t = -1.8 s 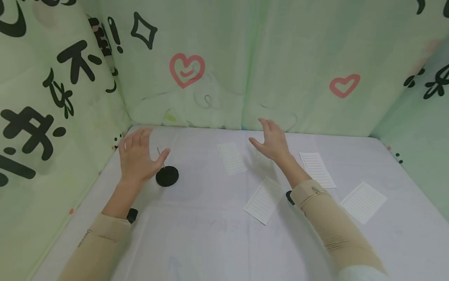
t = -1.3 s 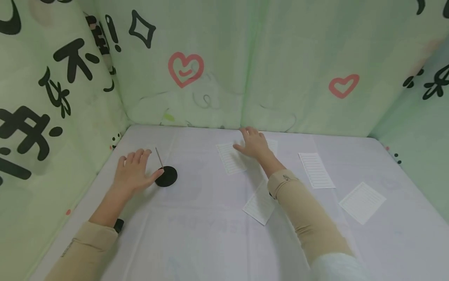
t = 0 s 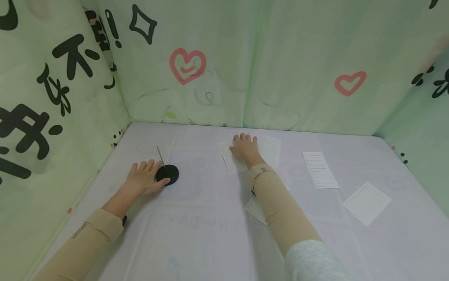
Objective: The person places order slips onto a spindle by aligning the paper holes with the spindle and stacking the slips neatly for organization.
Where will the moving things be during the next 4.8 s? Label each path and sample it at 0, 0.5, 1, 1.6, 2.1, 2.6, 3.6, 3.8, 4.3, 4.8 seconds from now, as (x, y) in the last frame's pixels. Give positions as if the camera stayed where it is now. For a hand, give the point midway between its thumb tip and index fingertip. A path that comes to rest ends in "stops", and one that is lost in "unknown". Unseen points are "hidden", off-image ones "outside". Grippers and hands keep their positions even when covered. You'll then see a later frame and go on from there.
white lined order slip: (232, 158) (232, 158) (232, 158) (232, 158) (232, 155) (234, 153) (216, 172) (211, 179) (203, 186) (192, 171)
right hand: (238, 142) (238, 142) (238, 143) (238, 141) (239, 138) (244, 136) (224, 150) (218, 156) (208, 163) (208, 169)

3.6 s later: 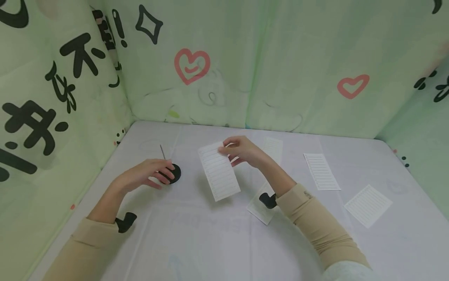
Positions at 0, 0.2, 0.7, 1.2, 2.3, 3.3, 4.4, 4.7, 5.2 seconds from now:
white lined order slip: (219, 171) (214, 178) (206, 185) (195, 170) (180, 157) (180, 159) (184, 178) (185, 181) (185, 182)
left hand: (180, 166) (188, 163) (192, 167) (179, 156) (165, 143) (166, 147) (172, 168) (174, 170) (174, 172)
right hand: (226, 150) (220, 155) (211, 163) (211, 168) (205, 166) (204, 167) (209, 185) (209, 187) (209, 189)

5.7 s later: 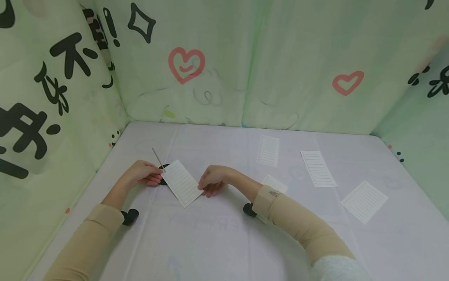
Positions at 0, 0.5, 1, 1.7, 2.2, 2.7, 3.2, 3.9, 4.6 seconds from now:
white lined order slip: (273, 185) (273, 185) (273, 185) (273, 185) (267, 198) (268, 199) stops
right hand: (207, 188) (217, 177) (250, 176) (282, 184) (287, 188) (287, 188) (286, 189) (284, 188) (285, 183)

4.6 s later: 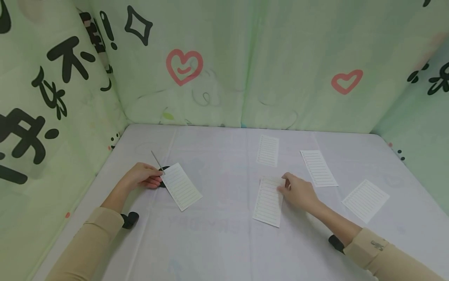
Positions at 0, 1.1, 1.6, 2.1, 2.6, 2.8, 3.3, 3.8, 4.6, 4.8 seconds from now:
white lined order slip: (269, 201) (245, 170) (224, 175) (215, 189) (212, 197) (209, 194) (193, 170) (175, 163) (171, 164) (171, 164)
left hand: (170, 174) (156, 155) (177, 149) (207, 164) (205, 173) (201, 170) (179, 151) (161, 146) (156, 149) (157, 149)
right hand: (285, 183) (264, 152) (241, 157) (228, 170) (223, 175) (222, 175) (216, 179) (200, 173) (194, 173) (195, 172)

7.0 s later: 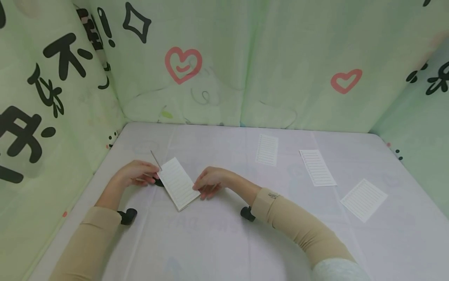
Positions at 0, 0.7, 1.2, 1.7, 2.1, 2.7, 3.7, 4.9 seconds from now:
right hand: (201, 189) (202, 192) (202, 190) (206, 179) (228, 157) (261, 134) (278, 139) (276, 138)

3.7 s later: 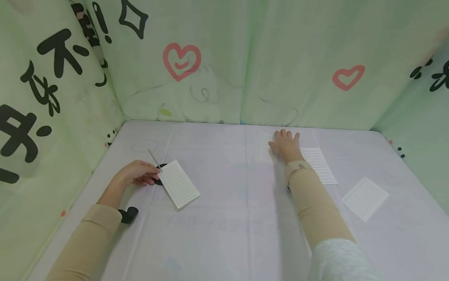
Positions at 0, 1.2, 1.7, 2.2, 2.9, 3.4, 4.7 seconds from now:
white lined order slip: (265, 148) (266, 148) (266, 147) (263, 141) (249, 145) (231, 165) (209, 195)
left hand: (169, 173) (168, 172) (168, 172) (168, 172) (162, 166) (157, 141) (201, 169)
right hand: (278, 137) (277, 136) (278, 135) (278, 132) (268, 136) (248, 146) (223, 179)

